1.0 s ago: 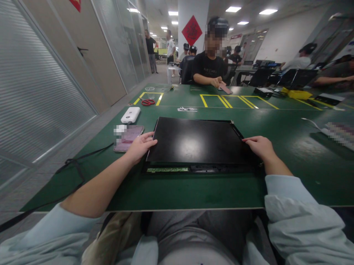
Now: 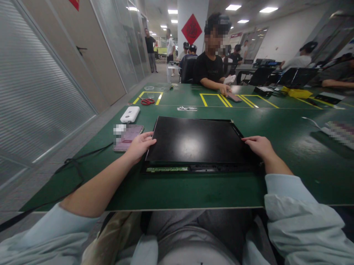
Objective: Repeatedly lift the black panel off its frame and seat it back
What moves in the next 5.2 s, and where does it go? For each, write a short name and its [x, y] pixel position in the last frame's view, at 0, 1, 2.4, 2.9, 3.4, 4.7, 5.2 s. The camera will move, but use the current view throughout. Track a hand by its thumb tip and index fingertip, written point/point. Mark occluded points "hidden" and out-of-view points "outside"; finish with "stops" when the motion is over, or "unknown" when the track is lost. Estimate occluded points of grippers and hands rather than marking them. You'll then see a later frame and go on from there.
left hand: [158, 142]/[156, 134] [158, 145]/[157, 139] [158, 145]/[158, 139] [161, 147]/[158, 134] [164, 149]/[167, 140] [153, 142]/[155, 137] [153, 142]/[158, 140]

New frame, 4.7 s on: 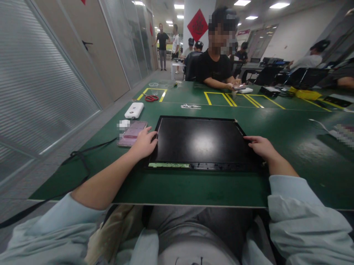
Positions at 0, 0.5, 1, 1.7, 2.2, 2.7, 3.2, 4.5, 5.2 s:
left hand: [156, 139]/[158, 133] [156, 139]/[161, 137] [154, 139]/[161, 137] [154, 138]/[160, 135] [154, 138]/[160, 135] [155, 138]/[160, 135] [155, 138]/[161, 135] [155, 139]/[159, 126] [156, 134]/[154, 124]

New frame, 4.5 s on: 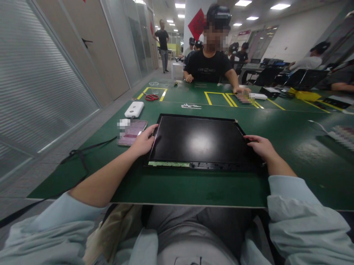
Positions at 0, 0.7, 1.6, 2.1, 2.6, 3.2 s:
black flat display panel: [201, 137] [199, 136] [198, 135] [198, 135] [199, 134] [201, 123]
left hand: [155, 139]/[159, 125] [155, 134]/[154, 123] [157, 127]/[162, 124] [159, 131]/[161, 124] [159, 133]/[161, 123] [156, 134]/[155, 117]
right hand: [248, 144]/[243, 138] [248, 145]/[242, 139] [247, 145]/[241, 139] [245, 141]/[241, 138] [243, 141]/[242, 138] [248, 133]/[250, 121]

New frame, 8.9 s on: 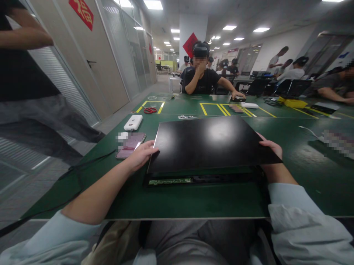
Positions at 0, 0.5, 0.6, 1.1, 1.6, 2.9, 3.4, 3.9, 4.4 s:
black flat display panel: [208, 144] [199, 147] [197, 147] [197, 148] [197, 149] [199, 149] stops

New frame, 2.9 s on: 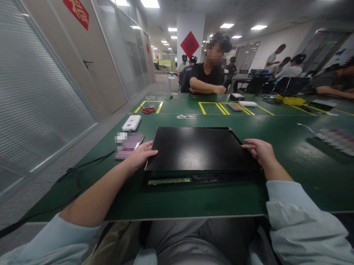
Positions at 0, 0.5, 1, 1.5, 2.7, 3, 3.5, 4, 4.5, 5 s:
left hand: [160, 153]/[161, 143] [161, 153]/[161, 142] [162, 152]/[162, 141] [162, 152]/[162, 141] [163, 153]/[163, 141] [163, 153]/[161, 141] [163, 153]/[160, 143] [163, 153]/[160, 142] [162, 150]/[159, 139] [160, 147]/[160, 135]
right hand: [248, 141]/[246, 141] [246, 142]/[244, 142] [247, 146]/[243, 143] [248, 146]/[243, 143] [248, 145]/[244, 143] [248, 148]/[243, 146] [246, 151]/[240, 147] stops

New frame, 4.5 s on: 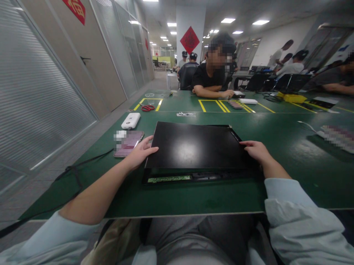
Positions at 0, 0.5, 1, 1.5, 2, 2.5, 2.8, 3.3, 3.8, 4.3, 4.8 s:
left hand: [160, 148]/[157, 137] [158, 144]/[158, 133] [159, 146]/[160, 134] [157, 149]/[156, 139] [159, 153]/[157, 144] stops

